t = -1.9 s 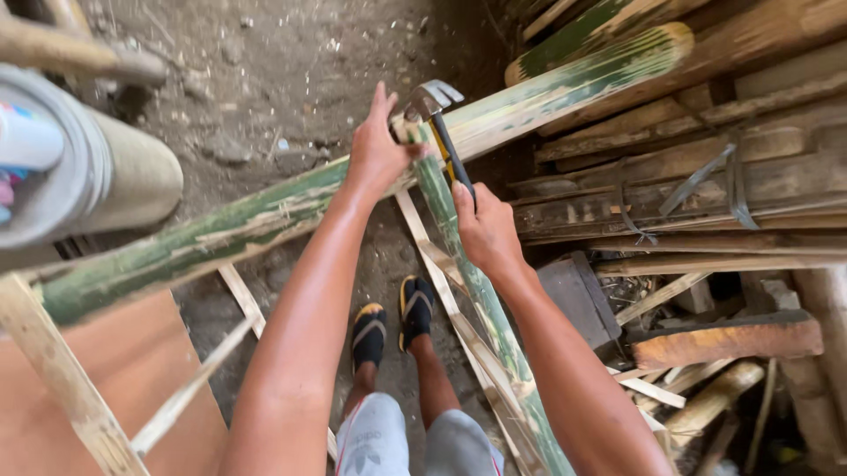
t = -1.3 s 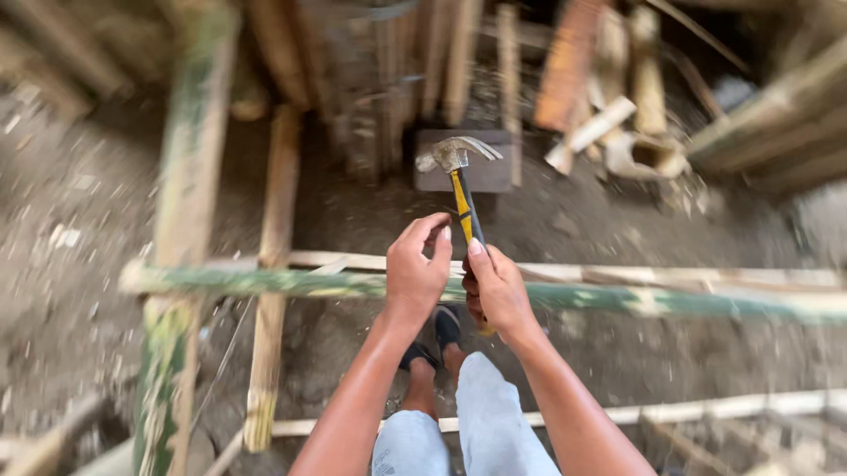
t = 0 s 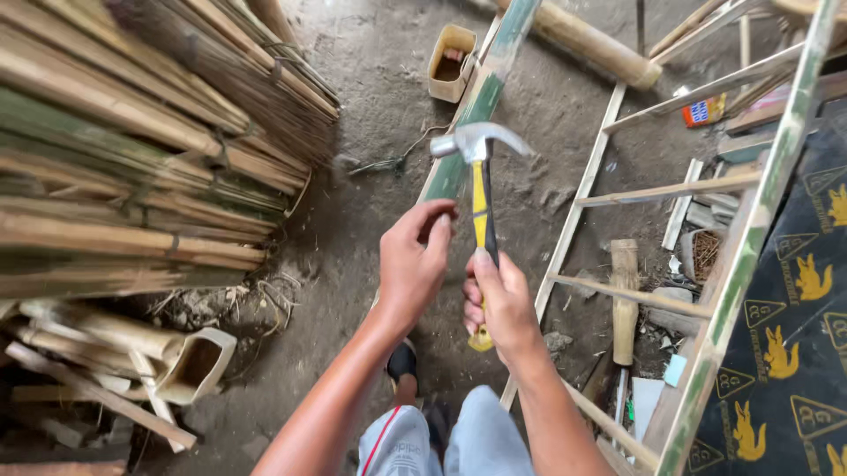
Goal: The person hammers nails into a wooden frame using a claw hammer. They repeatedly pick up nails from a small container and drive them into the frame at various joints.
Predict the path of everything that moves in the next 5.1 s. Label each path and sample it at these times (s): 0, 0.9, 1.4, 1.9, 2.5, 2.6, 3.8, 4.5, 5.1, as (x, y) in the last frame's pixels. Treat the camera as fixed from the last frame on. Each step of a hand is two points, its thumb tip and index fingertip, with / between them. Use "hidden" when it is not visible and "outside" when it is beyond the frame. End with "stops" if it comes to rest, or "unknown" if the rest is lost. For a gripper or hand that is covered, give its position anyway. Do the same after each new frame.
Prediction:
claw hammer with yellow and black handle: (482, 225) outside outside (242, 206) outside outside outside outside outside
cream plastic nail container with string: (451, 62) (447, 62) (392, 25) (171, 264) outside outside outside stops
left hand: (444, 232)/(450, 220) (439, 92)/(432, 107) (392, 71)/(398, 74) (229, 325)/(258, 314) outside outside outside outside outside
right hand: (480, 270)/(471, 286) outside outside (300, 223)/(281, 214) outside outside outside outside outside

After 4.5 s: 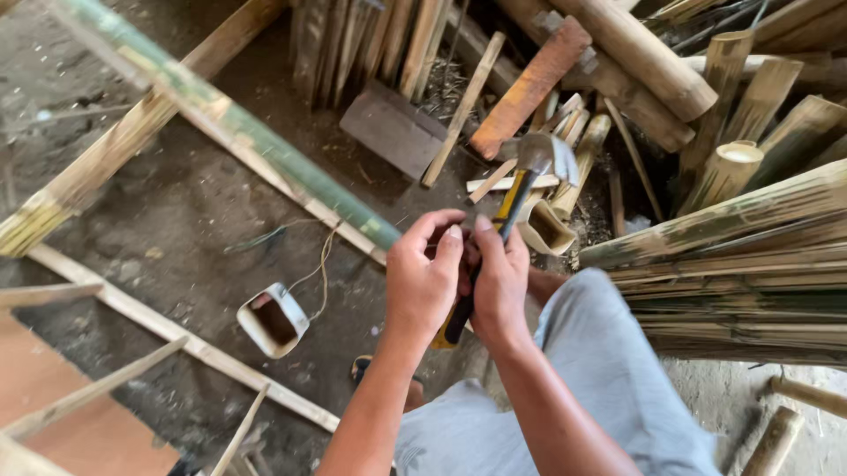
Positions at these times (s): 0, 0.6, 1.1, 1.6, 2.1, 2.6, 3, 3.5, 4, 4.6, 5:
claw hammer with yellow and black handle: (503, 225) (515, 120) (497, 129) (549, 86) (669, 78) (457, 38) outside outside outside outside outside
short split bamboo slat: (463, 110) (463, 110) (462, 122) (509, 124) (330, 137) (217, 256) (120, 231) outside outside outside outside
left hand: (457, 229)/(466, 217) (476, 122)/(475, 121) (463, 134)/(455, 129) (501, 101)/(501, 117) (387, 158)/(369, 141) (229, 224)/(208, 197) (187, 153)/(172, 140) (64, 62)/(59, 57) outside outside outside
right hand: (484, 220)/(478, 233) (501, 120)/(507, 127) (487, 131)/(492, 135) (530, 95)/(537, 102) (673, 177)/(598, 125) (487, 149)/(451, 94) (177, 6)/outside outside outside outside outside

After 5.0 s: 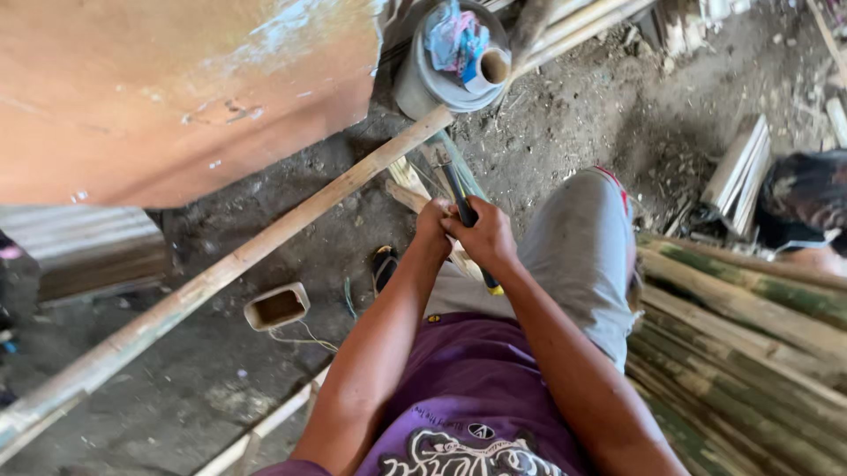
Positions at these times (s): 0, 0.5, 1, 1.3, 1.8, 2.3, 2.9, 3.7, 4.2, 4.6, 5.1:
claw hammer with yellow and black handle: (463, 209) (450, 150) (446, 135) (422, 119) (414, 120) (420, 123) (425, 138) (432, 140) (423, 130) (343, 260) (296, 288)
short split bamboo slat: (423, 212) (415, 179) (437, 168) (436, 164) (434, 160) (442, 166) hidden hidden hidden hidden hidden
left hand: (446, 199)/(449, 202) (430, 160)/(437, 159) (399, 145)/(404, 142) (395, 144)/(401, 147) (392, 144)/(398, 148) (397, 146)/(404, 148) (385, 134)/(392, 133) (381, 132)/(388, 131) (388, 140)/(395, 139) (326, 257)/(328, 255) (292, 291)/(292, 291)
right hand: (446, 221)/(457, 209) (442, 166)/(443, 158) (434, 148)/(436, 141) (416, 131)/(416, 117) (408, 132)/(412, 119) (419, 139)/(423, 126) (431, 156)/(420, 137) (433, 157)/(424, 139) (420, 149)/(410, 131) (350, 271)/(344, 264) (299, 297)/(301, 293)

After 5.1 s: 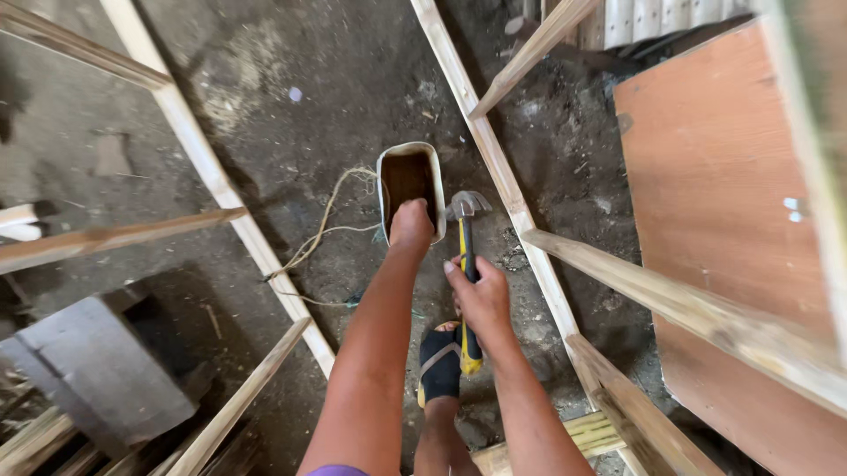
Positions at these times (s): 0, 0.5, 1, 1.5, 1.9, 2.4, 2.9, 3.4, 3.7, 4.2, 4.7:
claw hammer with yellow and black handle: (467, 264) (451, 246) (501, 290) outside outside outside outside outside outside outside outside
small metal nail: hidden hidden (430, 238) outside outside outside outside outside outside hidden hidden
left hand: (424, 216)/(423, 214) (428, 212)/(420, 205) (432, 242)/(428, 245) outside outside outside outside outside outside outside outside
right hand: (449, 267)/(453, 270) (433, 248)/(438, 250) (479, 293)/(491, 299) outside outside outside outside outside outside outside outside

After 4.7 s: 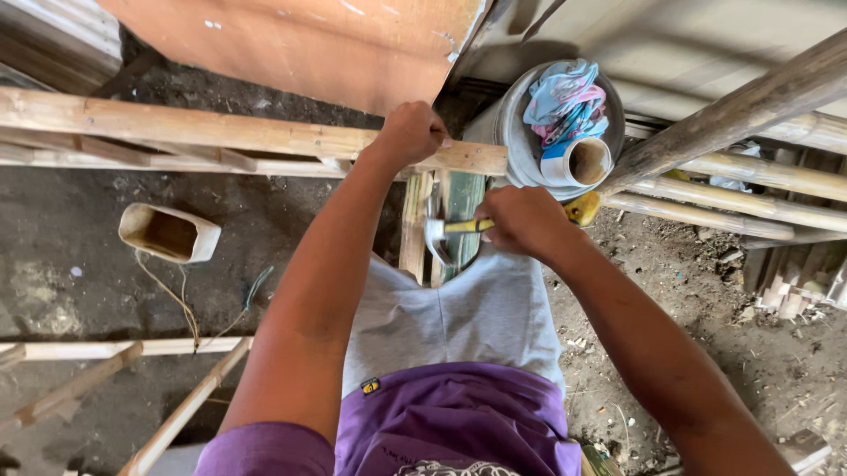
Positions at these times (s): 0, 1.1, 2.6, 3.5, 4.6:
claw hammer with yellow and black handle: (492, 223) (503, 196) (532, 197) (534, 202) (505, 175)
left hand: (447, 145)/(441, 141) (432, 135)/(440, 136) (444, 135)/(439, 129) (449, 143)/(446, 137) (454, 142)/(445, 137)
right hand: (492, 238)/(482, 221) (498, 207)/(489, 195) (545, 231)/(532, 223) (541, 230)/(530, 214) (513, 202)/(516, 217)

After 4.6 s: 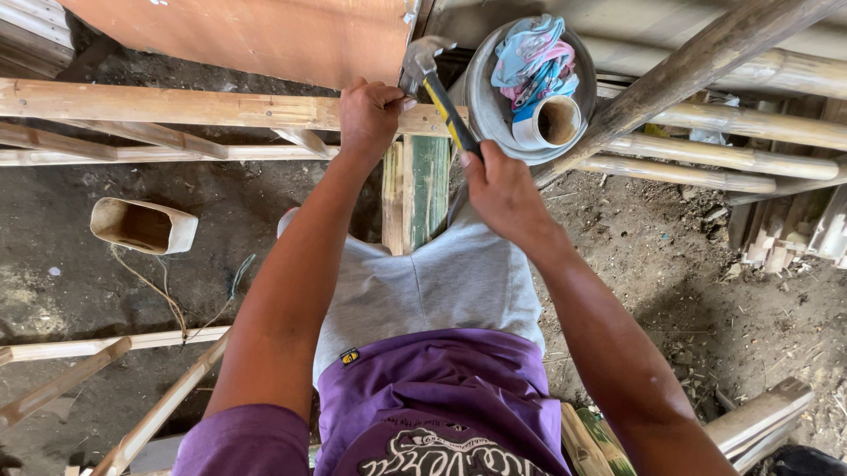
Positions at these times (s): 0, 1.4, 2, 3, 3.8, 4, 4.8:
claw hammer with yellow and black handle: (458, 130) (483, 112) (496, 90) (489, 123) (491, 153) (477, 144) (462, 169)
small metal nail: (402, 100) hidden hidden (387, 115) (404, 111) hidden hidden
left hand: (413, 105)/(404, 100) (395, 137)/(388, 109) (350, 87)/(355, 99) (382, 102)/(383, 105) (402, 108)/(406, 104) (403, 112)/(406, 111) (407, 135)/(384, 72)
right hand: (467, 157)/(474, 174) (488, 150)/(497, 138) (495, 152)/(489, 159) (497, 148)/(493, 174) (505, 188)/(499, 208) (485, 183)/(483, 190) (467, 191)/(471, 184)

